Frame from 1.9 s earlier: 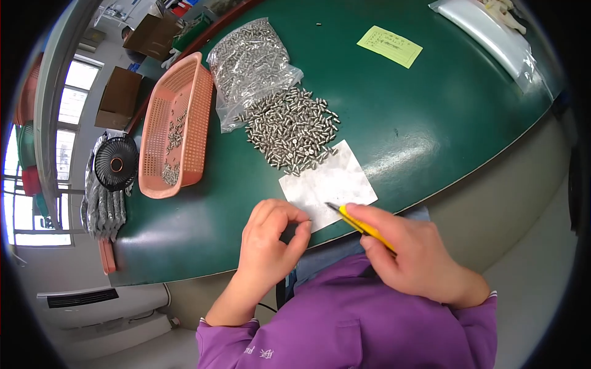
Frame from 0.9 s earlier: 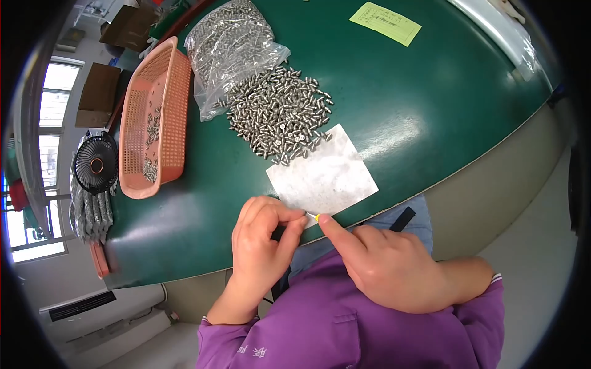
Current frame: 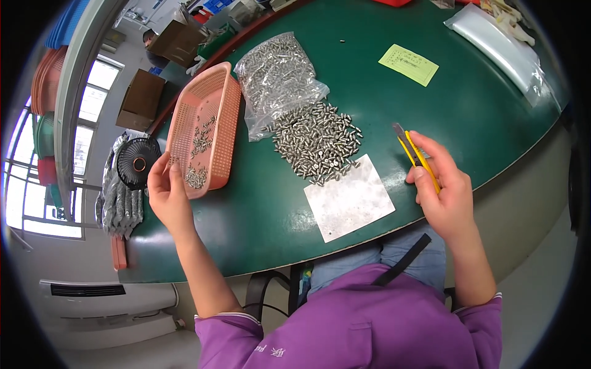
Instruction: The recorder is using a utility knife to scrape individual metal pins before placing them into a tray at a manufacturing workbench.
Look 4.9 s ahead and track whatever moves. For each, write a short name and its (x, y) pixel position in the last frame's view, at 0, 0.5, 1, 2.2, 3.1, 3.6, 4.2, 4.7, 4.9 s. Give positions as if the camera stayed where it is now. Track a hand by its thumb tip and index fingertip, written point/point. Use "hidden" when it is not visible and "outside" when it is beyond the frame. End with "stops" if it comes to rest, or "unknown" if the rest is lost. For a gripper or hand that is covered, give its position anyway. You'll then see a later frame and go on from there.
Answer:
yellow utility knife: (417, 159) (417, 159) (416, 159) (341, 231) (339, 229) (376, 214) (363, 223) (368, 223) (377, 226)
small metal pin: hidden (288, 164) (285, 163) (327, 227) (328, 225) (328, 237) (346, 248) (351, 251) (358, 252)
left hand: (177, 165)/(171, 158) (284, 169)/(282, 161) (281, 167)/(275, 165) (322, 232)/(317, 232) (324, 230)/(316, 230) (329, 241)/(319, 237) (344, 255)/(337, 249) (349, 255)/(340, 252) (355, 257)/(347, 254)
right hand: (418, 171)/(413, 137) (419, 172)/(415, 138) (417, 172)/(414, 139) (367, 265)/(349, 230) (367, 266)/(347, 227) (358, 243)/(359, 235) (348, 250)/(348, 237) (352, 253)/(354, 236) (360, 254)/(360, 239)

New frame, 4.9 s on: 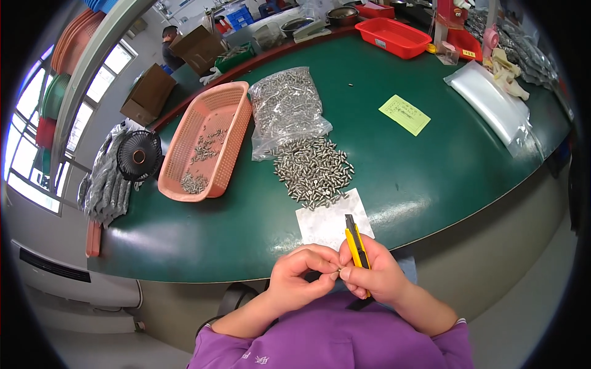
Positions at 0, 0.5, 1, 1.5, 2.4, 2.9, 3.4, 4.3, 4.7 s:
yellow utility knife: (357, 249) (368, 249) (363, 250) (365, 244) (364, 248) (363, 247) (362, 254) (334, 258) (325, 256)
small metal pin: (338, 270) (351, 274) (347, 274) (349, 270) (349, 273) (347, 273) (345, 279) (311, 252) (312, 252)
left hand: (335, 275)/(328, 271) (345, 279)/(341, 274) (344, 279)/(335, 275) (346, 273)/(338, 271) (344, 279)/(339, 276) (343, 278)/(337, 275) (342, 285)/(336, 281) (304, 257)/(302, 251) (304, 256)/(302, 253)
right hand: (340, 272)/(341, 259) (350, 276)/(354, 261) (347, 277)/(350, 261) (349, 271)/(353, 257) (349, 276)/(350, 261) (348, 277)/(349, 261) (346, 284)/(347, 267) (355, 289)/(340, 258) (342, 287)/(332, 256)

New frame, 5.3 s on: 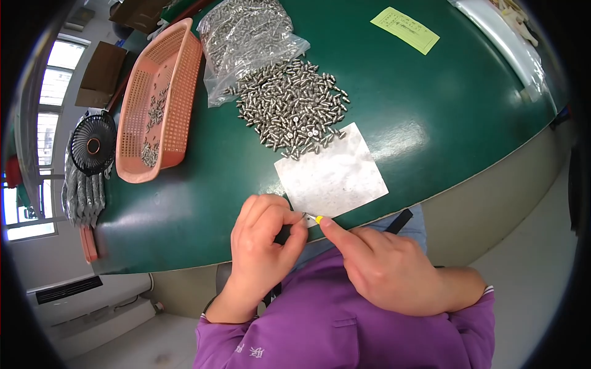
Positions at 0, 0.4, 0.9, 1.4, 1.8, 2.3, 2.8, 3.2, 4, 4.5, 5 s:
yellow utility knife: (319, 220) (390, 199) (417, 115) (416, 116) (416, 116) (406, 182) (328, 217) (321, 218) (432, 127) (433, 104) (432, 107)
small metal pin: (305, 216) (283, 219) hidden hidden hidden hidden hidden hidden hidden hidden hidden
small metal pin: hidden hidden hidden (245, 116) (262, 150) (293, 206) (306, 211) (306, 211) (272, 209) hidden hidden
left hand: (297, 220)/(294, 220) (283, 221)/(274, 216) (115, 135)/(111, 127) (240, 123)/(237, 117) (236, 137)/(229, 134) (289, 210)/(283, 206) (299, 217)/(297, 211) (299, 217)/(295, 214) (273, 214)/(266, 206) (252, 198)/(252, 186) (112, 140)/(104, 131)
right hand: (351, 256)/(329, 220) (389, 211)/(383, 163) (418, 130)/(413, 92) (417, 131)/(411, 92) (417, 128)/(412, 93) (415, 195)/(407, 151) (354, 251)/(339, 218) (350, 254)/(332, 218) (438, 151)/(434, 108) (439, 122)/(435, 86) (438, 123)/(434, 87)

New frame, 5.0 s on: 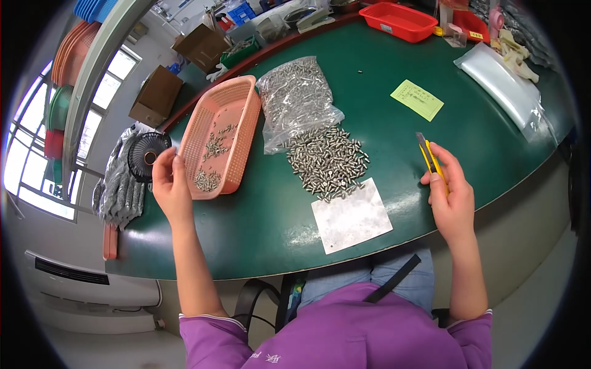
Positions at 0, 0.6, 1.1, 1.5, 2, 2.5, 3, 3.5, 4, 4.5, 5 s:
yellow utility knife: (431, 163) (431, 164) (433, 166) (434, 163) (391, 244) (352, 250) (342, 249) (341, 248) (346, 251) (347, 229) (350, 233)
small metal pin: hidden (290, 157) (289, 179) (288, 200) (312, 228) (328, 240) (329, 244) (329, 245) (326, 242) (329, 250) (340, 256)
left hand: (181, 158)/(174, 148) (283, 161)/(285, 155) (280, 165)/(276, 160) (284, 202)/(283, 197) (307, 230)/(303, 224) (323, 245)/(320, 239) (322, 248)/(321, 244) (322, 249)/(321, 244) (319, 247)/(318, 242) (325, 254)/(321, 248) (331, 258)/(326, 254)
right hand: (436, 176)/(433, 147) (435, 178)/(432, 150) (435, 178)/(432, 150) (436, 175)/(435, 148) (395, 255)/(387, 227) (368, 272)/(356, 244) (362, 278)/(350, 248) (364, 278)/(349, 248) (359, 275)/(350, 239) (335, 251)/(335, 240) (345, 256)/(342, 242)

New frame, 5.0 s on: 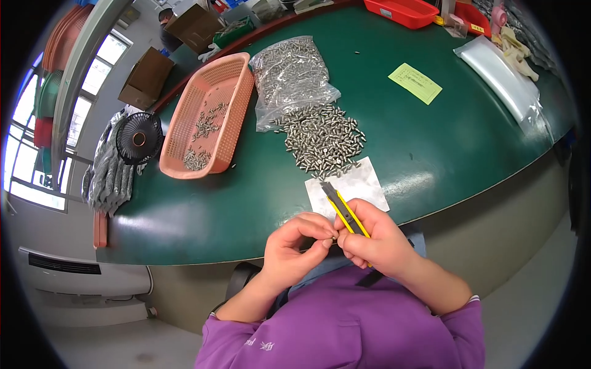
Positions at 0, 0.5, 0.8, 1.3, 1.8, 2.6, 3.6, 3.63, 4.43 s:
yellow utility knife: (345, 214) (455, 148) (446, 152) (442, 152) (440, 154) (377, 234) (340, 227) (340, 227) (419, 162)
pink perforated plastic basket: (207, 117) (210, 115) (208, 115) (207, 105) (210, 100) stops
small metal pin: (234, 166) (234, 166) (234, 166) (234, 166) (245, 141) (328, 217) (328, 222) (329, 221) (292, 199)
left hand: (325, 240)/(321, 235) (215, 162)/(209, 145) (214, 164)/(212, 148) (217, 145)/(217, 129) (235, 155)/(242, 141) (322, 222)/(322, 204) (319, 228)/(318, 222) (319, 228)/(318, 222) (289, 205)/(285, 200)
right hand: (340, 238)/(337, 223) (437, 155)/(440, 145) (429, 162)/(432, 150) (427, 165)/(430, 152) (425, 166)/(428, 153) (384, 250)/(379, 213) (357, 262)/(349, 224) (358, 262)/(348, 224) (421, 178)/(421, 144)

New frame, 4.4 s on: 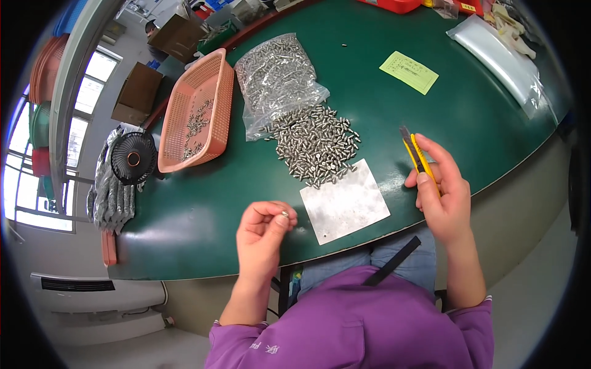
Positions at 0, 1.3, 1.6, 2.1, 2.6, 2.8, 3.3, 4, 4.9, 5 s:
yellow utility knife: (418, 160) (417, 165) (351, 238) (339, 232) (346, 236) (411, 188) (421, 154) (423, 156) (334, 234) (335, 235)
small metal pin: hidden (289, 183) (325, 227) (327, 228) (317, 224) (298, 219) hidden hidden hidden hidden
small metal pin: hidden hidden hidden hidden hidden hidden hidden (291, 182) (321, 229) (322, 229)
left hand: (284, 217)/(280, 212) (285, 187)/(281, 185) (318, 231)/(315, 228) (320, 231)/(314, 231) (316, 228)/(310, 226) (298, 224)/(291, 219) (160, 141)/(156, 133) (286, 185)/(284, 179) (316, 233)/(311, 231) (317, 233)/(312, 232)
right hand: (421, 177)/(418, 140) (420, 183)/(416, 147) (368, 260)/(356, 229) (360, 267)/(347, 231) (364, 259)/(350, 227) (412, 201)/(407, 161) (424, 171)/(421, 135) (425, 171)/(423, 136) (355, 268)/(343, 234) (356, 268)/(343, 234)

